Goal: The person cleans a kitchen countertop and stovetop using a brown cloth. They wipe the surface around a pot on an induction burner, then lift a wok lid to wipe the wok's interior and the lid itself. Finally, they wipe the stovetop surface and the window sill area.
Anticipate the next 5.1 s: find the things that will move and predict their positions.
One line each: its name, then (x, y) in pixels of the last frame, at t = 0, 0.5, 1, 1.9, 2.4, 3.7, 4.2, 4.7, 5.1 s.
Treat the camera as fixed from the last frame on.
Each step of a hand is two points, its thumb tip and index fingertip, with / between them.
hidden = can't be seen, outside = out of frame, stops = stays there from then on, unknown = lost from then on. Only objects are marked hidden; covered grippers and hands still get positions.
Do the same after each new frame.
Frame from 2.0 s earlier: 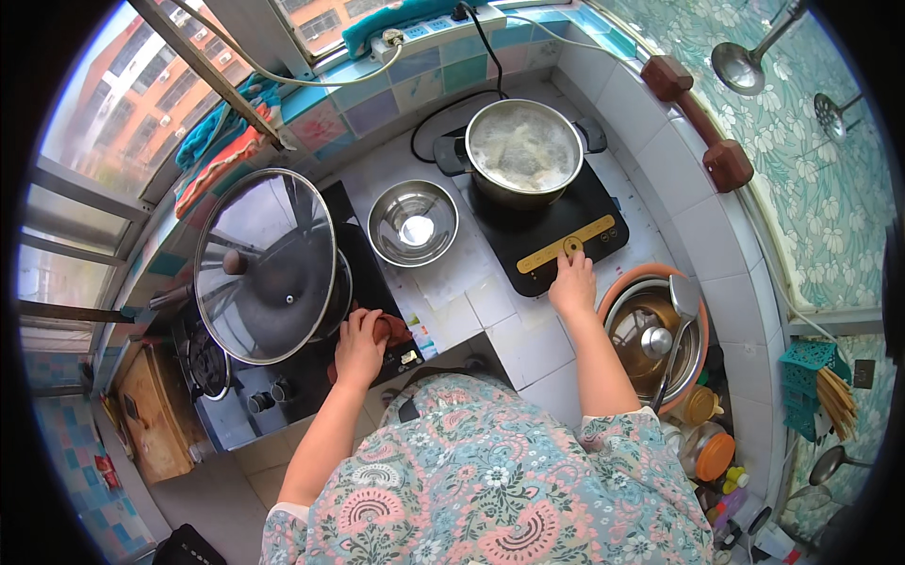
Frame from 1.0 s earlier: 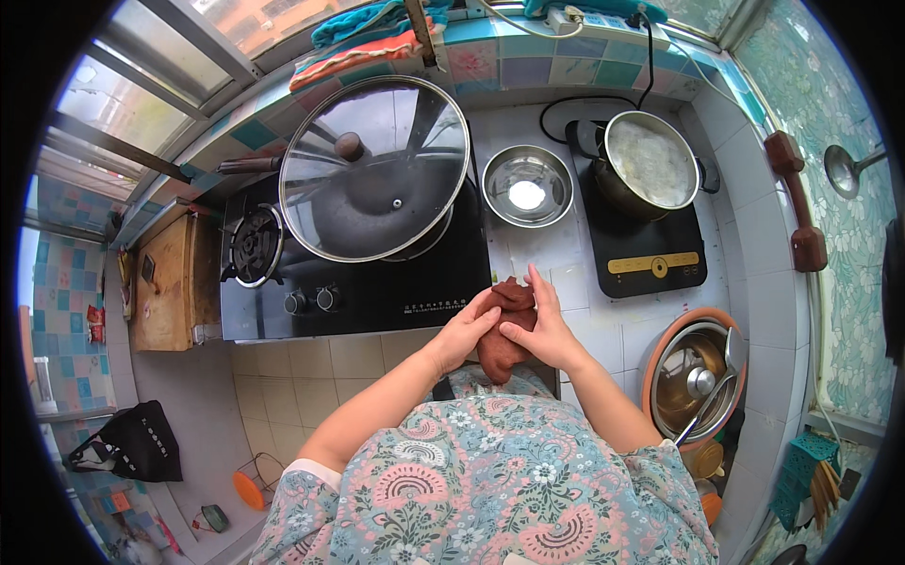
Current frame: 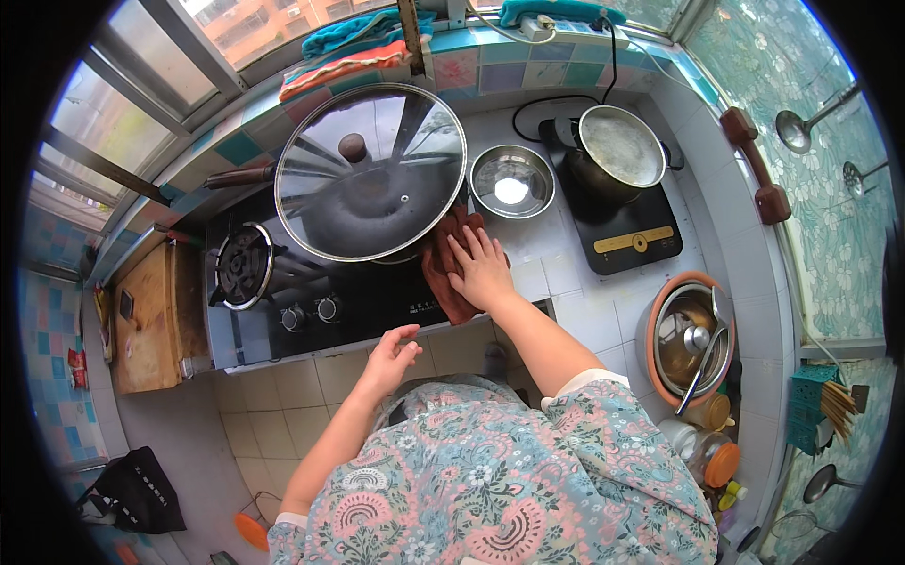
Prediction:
brown cloth: (451, 261) (403, 299) (450, 297) (430, 325) (323, 375) (339, 344) (308, 342) (303, 352) (275, 345)
left hand: (413, 344)/(415, 327) (393, 340)/(393, 320) (396, 351)/(394, 333) (417, 350)/(403, 318) (317, 376)/(301, 349) (273, 355)/(274, 337) (246, 362)/(251, 349) (227, 367)/(235, 358) (218, 362)/(224, 354)
right hand: (451, 277)/(451, 238) (402, 337)/(387, 301) (467, 325)/(447, 293) (445, 349)/(432, 316) (329, 351)/(324, 341) (347, 363)/(327, 336) (305, 354)/(312, 320) (302, 355)/(316, 324) (277, 362)/(273, 328)

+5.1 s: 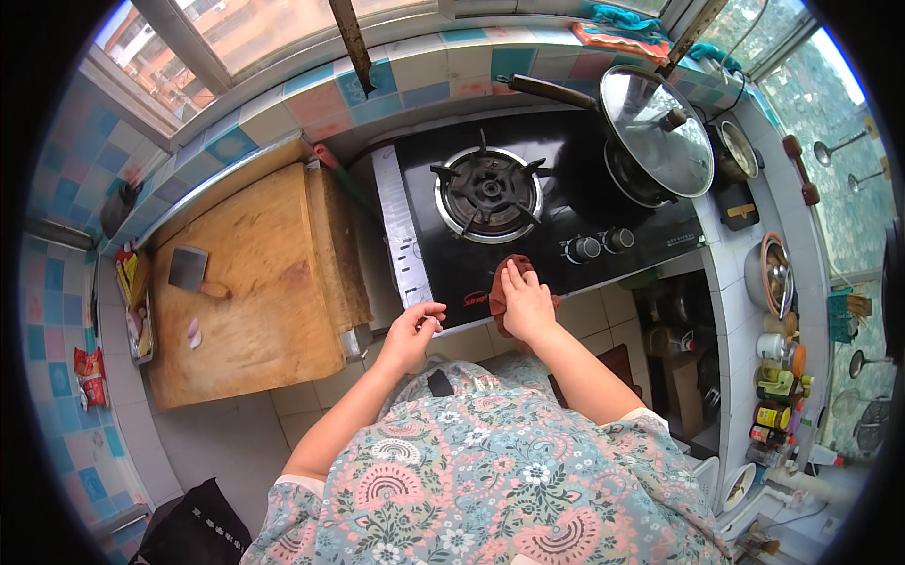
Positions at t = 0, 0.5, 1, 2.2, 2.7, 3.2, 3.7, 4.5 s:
brown cloth: (512, 290) (521, 292) (518, 292) (526, 283) (506, 281) (482, 275) (432, 252) (462, 151)
left hand: (434, 320)/(442, 307) (423, 326)/(432, 315) (425, 333)/(432, 322) (439, 326)/(445, 292) (439, 325)/(444, 291) (528, 296)/(496, 255) (432, 269)/(431, 236) (442, 156)/(472, 148)
right hand: (512, 311)/(508, 270) (527, 307)/(510, 273) (525, 304)/(501, 272) (533, 299)/(506, 280) (515, 288)/(488, 267) (527, 258)/(511, 247) (533, 264)/(522, 251) (538, 275)/(528, 257)

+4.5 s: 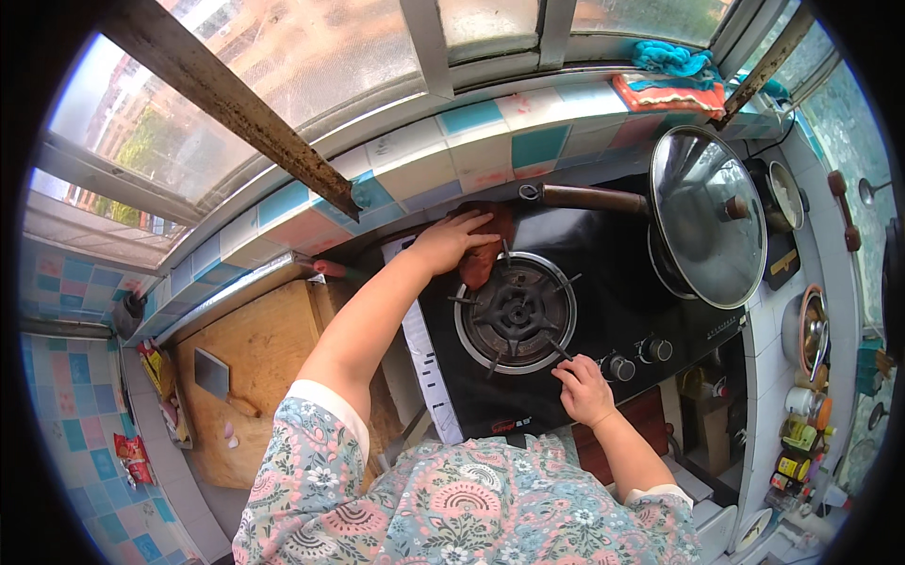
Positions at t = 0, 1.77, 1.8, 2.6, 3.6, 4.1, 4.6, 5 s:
brown cloth: (484, 243) (596, 280) (594, 277) (599, 298) (563, 372) (523, 390) (425, 398) (499, 400)
left hand: (460, 250)/(494, 239) (597, 302)/(616, 281) (595, 299)/(615, 278) (594, 321)/(618, 311) (566, 417)/(577, 392) (530, 411)/(547, 385) (430, 413)/(443, 387) (513, 426)/(529, 408)
right hand: (567, 387)/(557, 372) (558, 389)/(554, 369) (557, 389)/(553, 369) (554, 385)/(551, 370) (609, 412)/(608, 407) (598, 401)/(595, 398) (598, 403)/(594, 401) (578, 410)/(572, 405)

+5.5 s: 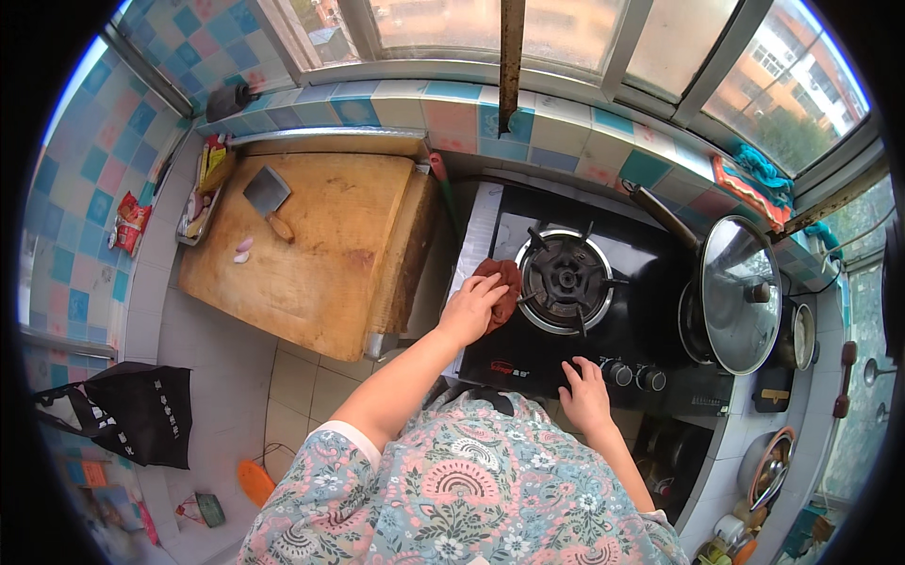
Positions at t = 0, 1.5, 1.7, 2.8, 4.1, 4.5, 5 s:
brown cloth: (496, 291) (630, 240) (607, 224) (486, 192) (581, 135) (672, 172) (591, 150)
left hand: (487, 307)/(505, 288) (627, 223)/(625, 230) (601, 204)/(601, 204) (476, 190)/(479, 177) (580, 150)/(608, 124) (671, 185)/(683, 171) (600, 163)/(614, 163)
right hand: (564, 391)/(567, 363) (567, 383)/(578, 362) (571, 383)/(580, 361) (573, 379)/(584, 358) (566, 370)/(577, 350) (562, 373)/(573, 353) (569, 370)/(580, 351)

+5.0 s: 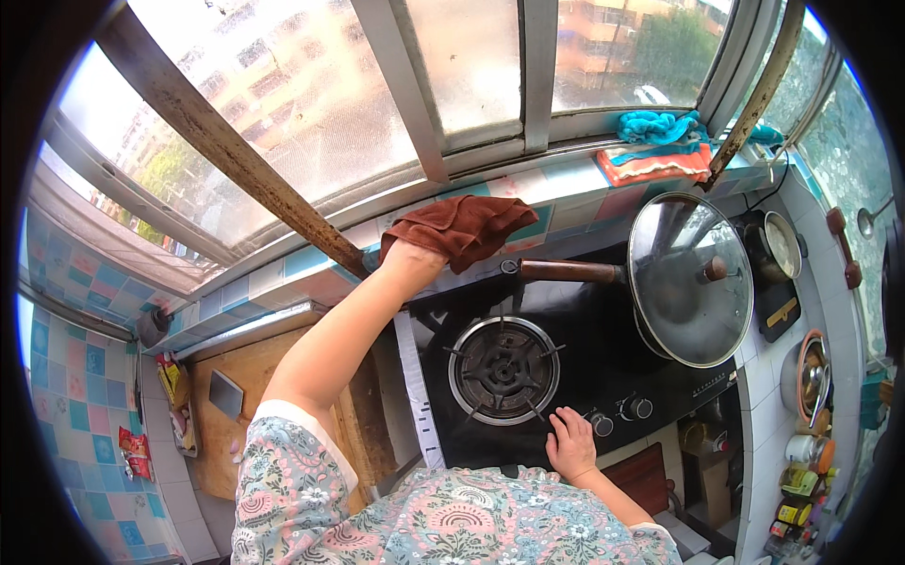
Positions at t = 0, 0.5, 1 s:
brown cloth: (458, 229) (459, 257) (494, 248)
left hand: (472, 241)/(489, 224) (480, 255)/(491, 237) (533, 256)/(533, 252)

